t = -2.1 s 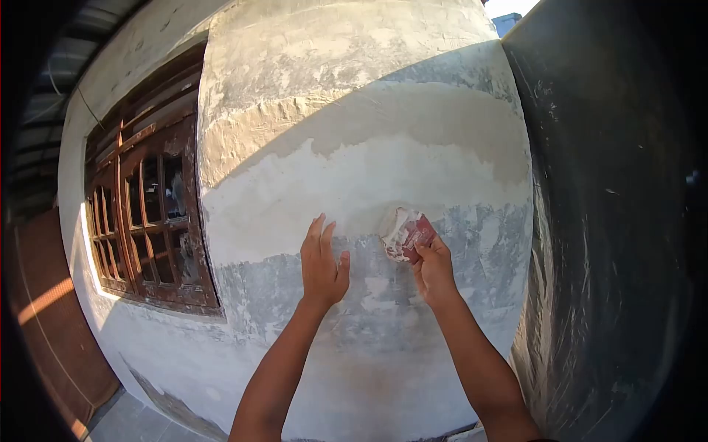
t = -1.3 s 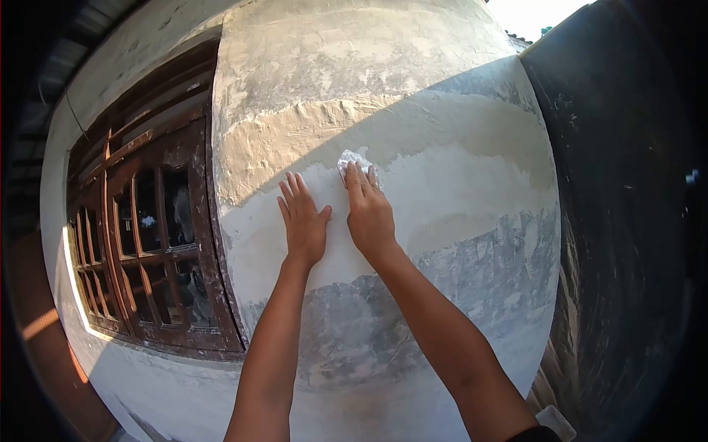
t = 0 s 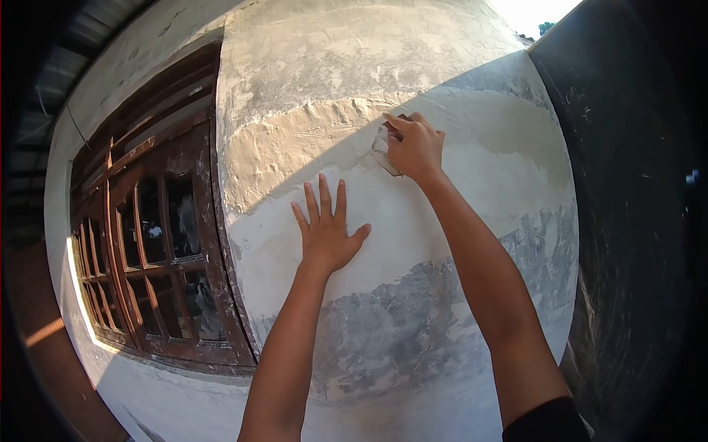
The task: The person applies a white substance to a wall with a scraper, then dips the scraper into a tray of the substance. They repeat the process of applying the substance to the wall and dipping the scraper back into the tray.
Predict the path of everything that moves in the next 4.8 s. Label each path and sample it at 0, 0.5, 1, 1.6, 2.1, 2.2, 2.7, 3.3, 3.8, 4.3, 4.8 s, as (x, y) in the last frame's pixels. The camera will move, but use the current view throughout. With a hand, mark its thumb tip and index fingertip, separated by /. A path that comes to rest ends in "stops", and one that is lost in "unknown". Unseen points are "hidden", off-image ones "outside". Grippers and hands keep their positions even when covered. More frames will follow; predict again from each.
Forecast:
red plaster-covered scraper: (388, 144) (377, 151) (386, 132) (386, 143) (393, 140) (405, 130) (405, 131) (402, 126) (414, 152) (412, 144) (400, 147)
right hand: (396, 139)/(383, 121) (384, 146)/(372, 127) (394, 127)/(390, 103) (396, 138)/(386, 116) (403, 136)/(397, 113) (409, 129)/(402, 107) (412, 130)/(408, 110) (413, 119)/(412, 100) (422, 150)/(428, 130) (419, 139)/(424, 117) (409, 144)/(410, 122)

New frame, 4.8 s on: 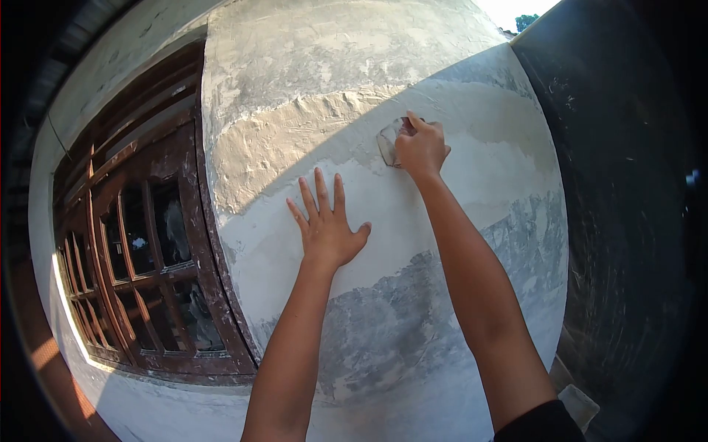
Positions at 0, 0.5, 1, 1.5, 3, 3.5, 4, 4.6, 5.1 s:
red plaster-covered scraper: (393, 139) (392, 145) (424, 158) (499, 225) (566, 419) (558, 437) (562, 418) (560, 422) (548, 433)
right hand: (402, 136)/(402, 114) (405, 140)/(408, 120) (438, 157)/(440, 129) (512, 217)/(509, 195) (572, 417)/(576, 409) (563, 435)/(566, 430) (567, 418)/(566, 411) (565, 422)/(564, 414) (554, 432)/(553, 425)

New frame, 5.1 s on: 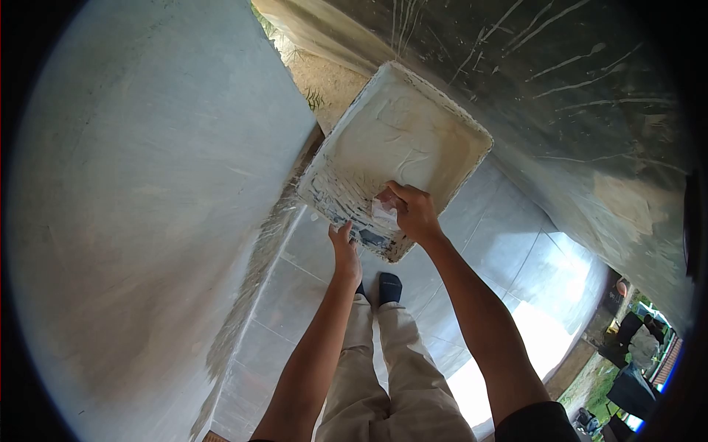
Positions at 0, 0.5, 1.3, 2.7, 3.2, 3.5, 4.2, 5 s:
red plaster-covered scraper: (385, 204) (381, 163) (366, 207) hidden hidden hidden hidden hidden
right hand: (399, 200)/(388, 182) (397, 160)/(381, 143) (379, 204)/(368, 186) unknown

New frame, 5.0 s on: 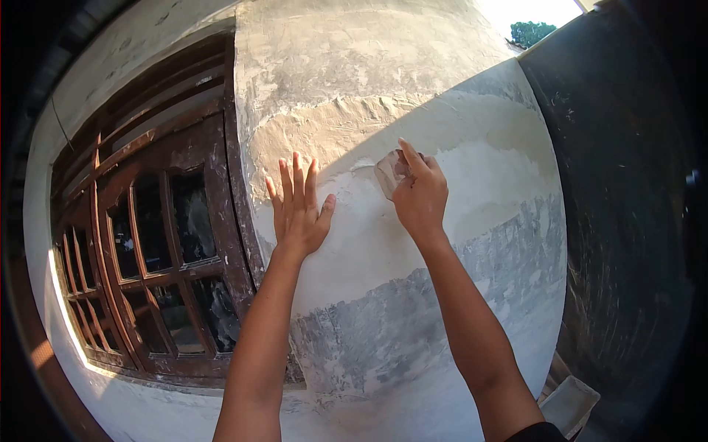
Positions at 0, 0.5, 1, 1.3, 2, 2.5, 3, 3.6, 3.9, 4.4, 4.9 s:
red plaster-covered scraper: (393, 172) (389, 133) (395, 135) (402, 137) (364, 161) (396, 139) (392, 155) (403, 148) (409, 145) (460, 213) (520, 279)
right hand: (407, 176)/(401, 141) (396, 126)/(389, 107) (401, 129)/(399, 112) (402, 135)/(405, 115) (372, 154)/(368, 131) (404, 134)/(408, 117) (391, 152)/(390, 131) (410, 142)/(414, 121) (412, 142)/(419, 124) (473, 207)/(476, 183) (530, 269)/(528, 251)

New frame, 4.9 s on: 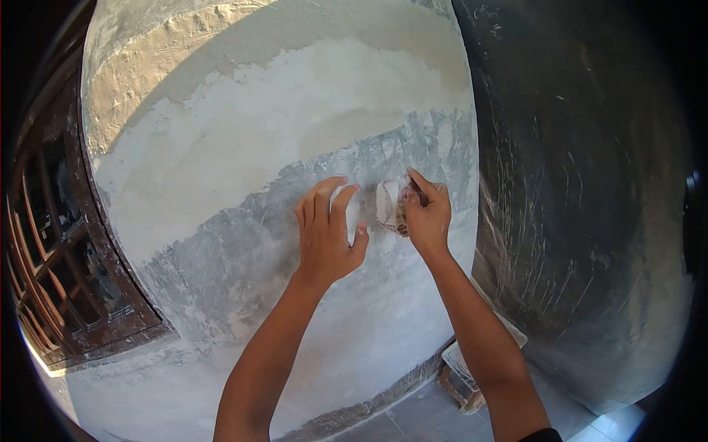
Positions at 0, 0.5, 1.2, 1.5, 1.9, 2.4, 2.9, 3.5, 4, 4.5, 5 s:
red plaster-covered scraper: (396, 206) (491, 242) (493, 343) (487, 362) (489, 357) (485, 345) (480, 354) (490, 348) (490, 352) (487, 356) (491, 367)
left hand: (355, 224)/(353, 184) (465, 251)/(471, 227) (466, 344)/(463, 328) (458, 372)/(440, 370) (459, 365)/(457, 371) (458, 365)/(457, 373) unknown
right hand: (410, 194)/(409, 171) (500, 238)/(500, 222) (497, 341)/(500, 328) (493, 361)/(493, 355) (496, 357)/(494, 350) (490, 346)/(488, 338) (487, 352)/(484, 345) (497, 348)/(495, 340) (495, 353)/(495, 345) (492, 356)/(494, 349) (494, 369)/(498, 366)

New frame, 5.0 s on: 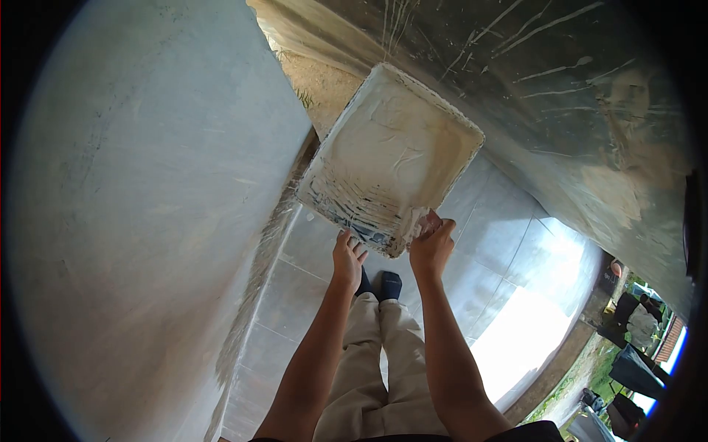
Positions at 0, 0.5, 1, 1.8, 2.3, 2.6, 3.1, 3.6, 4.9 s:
red plaster-covered scraper: (421, 225) (418, 235) (418, 233) (396, 193) (352, 157) (346, 158) (355, 188) (370, 164) (368, 177)
right hand: (430, 229)/(438, 222) (425, 244)/(436, 236) (425, 238)/(435, 232) (407, 196)/(413, 181) (367, 158)/(352, 141) (360, 153)/(346, 139) (367, 183)/(356, 167) (384, 163)/(372, 147) (379, 176)/(377, 154)

